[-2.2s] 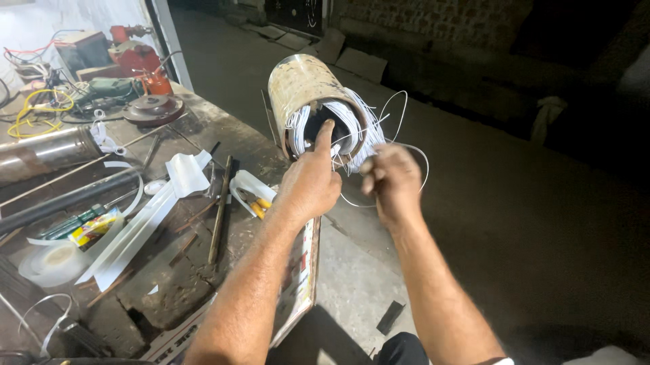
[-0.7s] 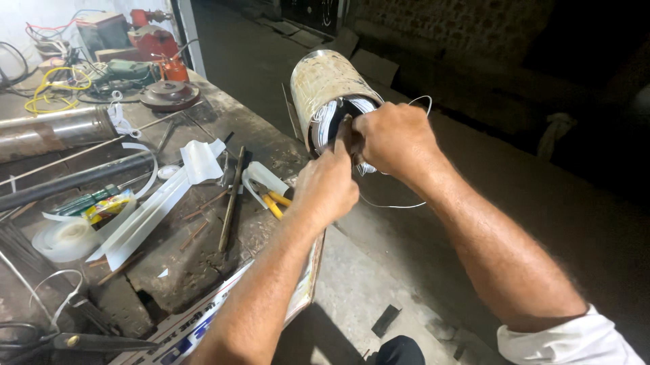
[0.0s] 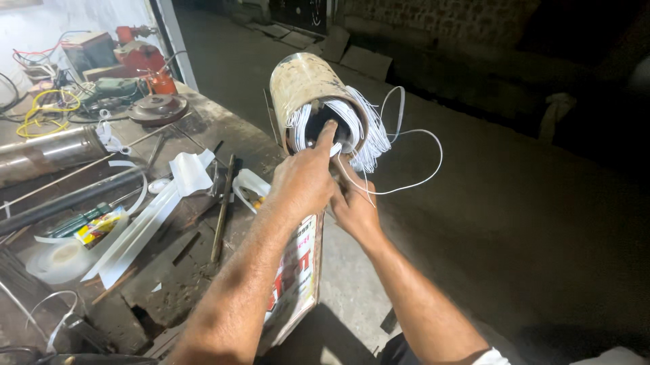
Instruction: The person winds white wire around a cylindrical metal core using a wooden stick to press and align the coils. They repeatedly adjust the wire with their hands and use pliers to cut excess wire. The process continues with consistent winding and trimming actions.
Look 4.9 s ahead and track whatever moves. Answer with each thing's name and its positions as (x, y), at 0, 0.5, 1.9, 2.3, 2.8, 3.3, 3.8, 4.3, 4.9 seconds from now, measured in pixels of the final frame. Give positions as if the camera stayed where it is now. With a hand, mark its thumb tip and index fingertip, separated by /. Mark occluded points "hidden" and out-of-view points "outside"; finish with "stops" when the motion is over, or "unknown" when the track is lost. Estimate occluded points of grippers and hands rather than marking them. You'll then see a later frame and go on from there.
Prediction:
white winding wire: (337, 152) (330, 162) (320, 165) (319, 167) (314, 167) (317, 166) (326, 152) (325, 153) (346, 142)
left hand: (323, 179)/(325, 119) (312, 178)/(317, 165) (308, 176)/(327, 185) (293, 170)/(327, 188) (294, 177)/(308, 206) (301, 176)/(299, 176) (313, 199)/(306, 186) (309, 194)/(310, 182) (355, 199)/(341, 182)
right hand: (335, 186)/(334, 156) (319, 193)/(322, 170) (332, 204)/(325, 195) (324, 196)/(324, 188) (309, 181)/(310, 184) (316, 202)/(318, 181) (343, 166)/(334, 137) (337, 156)/(339, 151) (360, 152)/(356, 138)

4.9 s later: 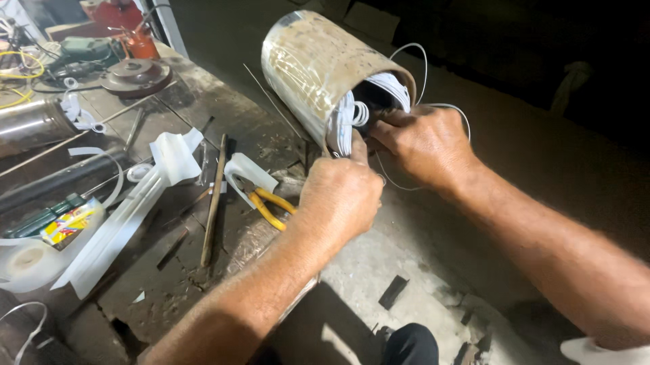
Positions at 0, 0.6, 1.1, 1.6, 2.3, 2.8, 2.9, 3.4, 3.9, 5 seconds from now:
cylindrical metal stator core: (330, 81) (330, 81) (330, 81) (330, 81) (330, 81) (330, 81) (330, 81) (330, 81) (324, 92) (341, 59)
white winding wire: (361, 132) (352, 142) (356, 141) (354, 137) (360, 141) (367, 149) (363, 148) (356, 144) (362, 137) (301, 84)
left hand: (372, 203)/(355, 181) (372, 207)/(341, 180) (373, 213)/(344, 179) (383, 215)/(355, 181) (383, 220)/(361, 190) (381, 199)/(363, 204) (374, 189)/(361, 203) (355, 184)/(354, 190) (248, 133)/(250, 142) (321, 164)/(311, 135)
right hand: (378, 145)/(374, 127) (375, 145)/(370, 132) (375, 140)/(392, 133) (368, 132)/(365, 134) (376, 136)/(384, 133) (399, 169)/(409, 162) (411, 161)/(420, 151) (459, 143)/(477, 142) (320, 155)/(348, 144) (409, 117)/(410, 111)

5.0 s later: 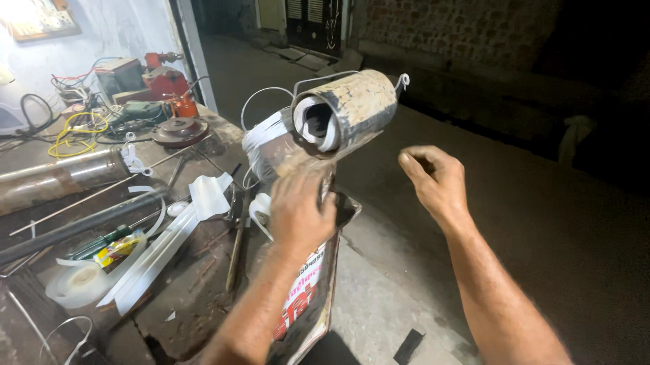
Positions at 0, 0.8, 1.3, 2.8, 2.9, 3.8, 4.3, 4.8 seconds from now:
cylindrical metal stator core: (347, 112) (321, 105) stops
white winding wire: (315, 132) (319, 129) (321, 130) (321, 143) (319, 143) (335, 134) stops
left hand: (330, 195)/(322, 170) (314, 154)/(320, 144) (314, 152)/(318, 146) (319, 189)/(321, 180) (314, 175)/(316, 160) (329, 150)/(315, 146) (326, 155)/(316, 143) (317, 147)/(314, 150)
right hand: (402, 157)/(403, 152) (342, 151)/(330, 126) (342, 149)/(331, 116) (335, 164)/(326, 136) (331, 160)/(325, 139) (330, 149)/(331, 144) (331, 153)/(339, 150) (341, 150)/(341, 151)

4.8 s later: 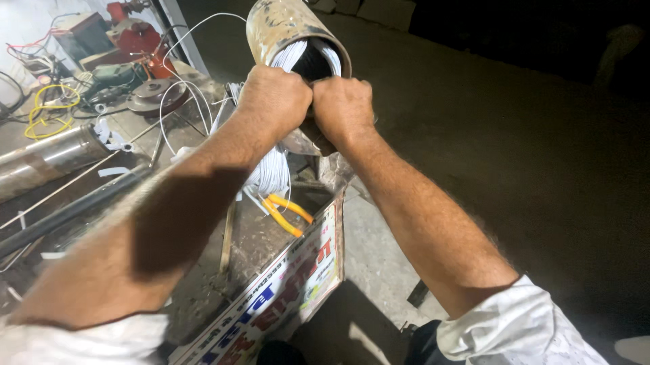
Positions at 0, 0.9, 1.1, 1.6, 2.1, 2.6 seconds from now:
left hand: (294, 100)/(292, 103) (293, 91)/(294, 94) (288, 94)/(290, 95) (292, 93)/(291, 94) (292, 96)/(291, 94) (294, 89)/(277, 68)
right hand: (324, 100)/(325, 102) (319, 100)/(318, 96) (323, 114)/(313, 95) (325, 99)/(316, 85) (314, 98)/(316, 86) (321, 112)/(307, 99)

